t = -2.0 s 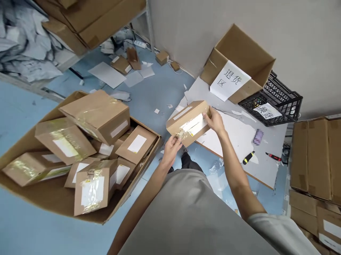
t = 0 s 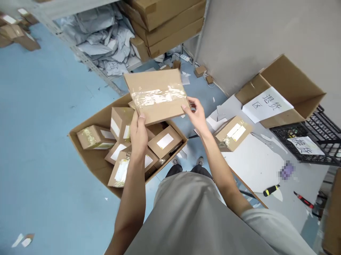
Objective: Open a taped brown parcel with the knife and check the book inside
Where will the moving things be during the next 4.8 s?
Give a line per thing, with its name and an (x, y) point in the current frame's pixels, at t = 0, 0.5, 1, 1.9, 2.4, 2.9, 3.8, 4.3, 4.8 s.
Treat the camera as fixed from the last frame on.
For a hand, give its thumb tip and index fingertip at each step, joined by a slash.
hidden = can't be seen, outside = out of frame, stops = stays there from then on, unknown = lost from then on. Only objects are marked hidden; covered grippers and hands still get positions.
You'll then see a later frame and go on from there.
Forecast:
large taped brown parcel: (157, 96) (285, 122) (259, 140) (255, 144) (255, 144) (255, 144) (255, 144) (255, 144) (253, 141)
small taped brown parcel: (121, 171) (121, 171) (121, 171) (128, 166) (132, 166) (173, 132) (266, 163) (263, 160) (264, 160)
left hand: (142, 114)/(142, 103) (263, 130)/(278, 119) (247, 149)/(257, 148) (127, 174)/(114, 175) (124, 178)/(124, 178) (159, 145)/(161, 145) (278, 187)/(270, 185) (238, 131)/(228, 123) (229, 130)/(221, 125)
right hand: (181, 104)/(183, 97) (278, 153)/(288, 152) (243, 154)/(242, 156) (148, 162)/(146, 154) unknown

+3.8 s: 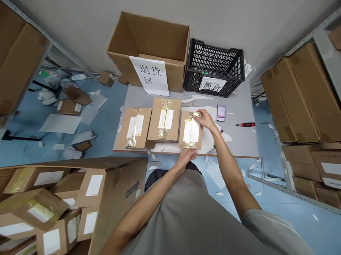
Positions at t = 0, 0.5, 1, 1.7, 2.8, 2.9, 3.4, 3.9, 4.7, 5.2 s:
long taped brown parcel: (134, 128) (134, 128) (137, 125) (162, 103) (156, 129) (152, 135) (159, 142) (166, 140) stops
large taped brown parcel: (164, 120) (164, 120) (167, 120) (188, 99) stops
small taped brown parcel: (191, 130) (190, 127) (191, 127) (209, 105) stops
left hand: (199, 150)/(195, 151) (128, 131)/(118, 128) (132, 132)/(130, 130) (159, 109)/(156, 108) (143, 137)/(140, 135) (139, 138)/(135, 135) (148, 154)/(145, 137) (153, 149)/(149, 138) (156, 155)/(155, 149) (149, 143)/(149, 142)
right hand: (192, 115)/(194, 111) (196, 129)/(203, 125) (189, 131)/(195, 128) (209, 111)/(213, 109) (175, 120)/(175, 115) (171, 127)/(172, 121) (176, 151)/(182, 145) (180, 150)/(186, 142) (184, 156)/(184, 153) (188, 142)/(188, 142)

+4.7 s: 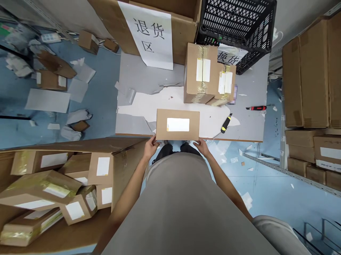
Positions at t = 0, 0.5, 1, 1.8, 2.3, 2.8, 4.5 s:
long taped brown parcel: (178, 125) (177, 125) (176, 125) (176, 127) (186, 126) (197, 125) (176, 119)
left hand: (163, 139)/(160, 133) (156, 127)/(155, 125) (156, 135)/(154, 127) (158, 126)/(158, 126) (183, 140)/(174, 129) (204, 150)/(200, 133) (164, 132)/(160, 128)
right hand: (192, 140)/(191, 137) (198, 127)/(197, 127) (197, 131)/(197, 126) (193, 127)/(193, 127) (208, 130)/(204, 130) (214, 130)/(210, 133) (196, 133)/(196, 127)

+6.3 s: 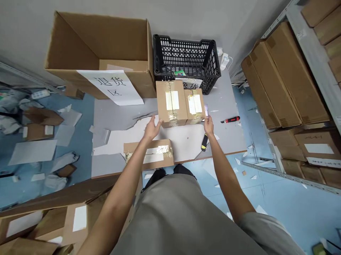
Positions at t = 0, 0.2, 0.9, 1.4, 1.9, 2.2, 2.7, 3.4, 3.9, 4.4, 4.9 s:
long taped brown parcel: (150, 154) (150, 154) (152, 155) (155, 154) (156, 154) (154, 155) (153, 155) (154, 155) (155, 156) (148, 156) (143, 155)
yellow and black utility knife: (205, 142) (205, 139) (171, 145) (133, 162) (128, 163) (129, 163) (133, 160) (168, 158) (180, 159) (178, 153) (173, 154)
left hand: (162, 120)/(155, 114) (137, 140)/(127, 134) (133, 163)/(131, 151) (136, 163)/(136, 150) (136, 163)/(136, 150) (133, 164)/(135, 151) (134, 163)/(134, 151) (133, 163)/(135, 152) (134, 153)/(134, 151) (123, 155)/(120, 156) (150, 157)/(150, 149)
right hand: (204, 119)/(208, 117) (203, 138)/(209, 137) (175, 149)/(175, 144) (139, 163)/(141, 158) (138, 160)/(139, 158) (139, 160)/(142, 160) (143, 159)/(141, 158) (177, 157)/(176, 157) (191, 159)/(187, 160) (172, 149)/(176, 151) (174, 158)/(175, 148)

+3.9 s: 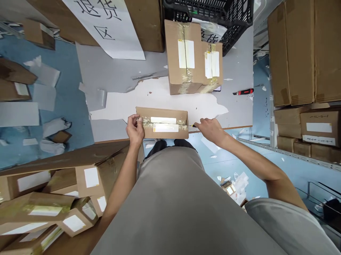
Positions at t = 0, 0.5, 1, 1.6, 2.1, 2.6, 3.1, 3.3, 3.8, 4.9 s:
long taped brown parcel: (163, 123) (154, 123) (150, 120) (150, 122) (150, 122) (153, 122) (154, 123) (159, 120) (170, 120) (163, 123)
yellow and black utility knife: (195, 125) (189, 120) (187, 120) (179, 119) (180, 122) (185, 132) (193, 120) (189, 119) (195, 114) (188, 119)
left hand: (141, 117)/(139, 116) (127, 118)/(124, 119) (160, 121)/(160, 113) (176, 127)/(176, 114) (175, 124)/(175, 119) (175, 124)/(175, 124) (178, 130)/(176, 127) (178, 128)/(174, 126) (156, 131)/(151, 124) (182, 125)/(185, 118)
right hand: (206, 127)/(199, 128) (183, 116)/(184, 120) (187, 125)/(186, 115) (183, 125)/(181, 113) (184, 128)/(182, 119) (188, 136)/(183, 136) (190, 120)/(190, 123) (187, 117)/(187, 120) (194, 117)/(193, 115) (190, 129)/(190, 116)

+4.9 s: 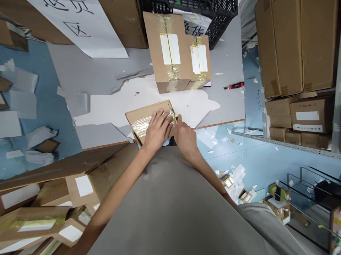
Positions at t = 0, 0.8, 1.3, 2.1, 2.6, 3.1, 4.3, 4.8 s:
long taped brown parcel: (152, 124) (154, 123) (154, 123) (154, 123) (154, 123) (154, 124) (159, 119) (159, 120)
yellow and black utility knife: (176, 118) (180, 128) (179, 128) (180, 129) (180, 125) (180, 121) (186, 113) (152, 123)
right hand: (180, 128)/(180, 115) (184, 134)/(182, 123) (184, 137)/(182, 125) (181, 135)/(180, 122) (183, 130)/(181, 119) (181, 125)/(180, 115) (185, 115)/(185, 116) (154, 125)/(154, 122)

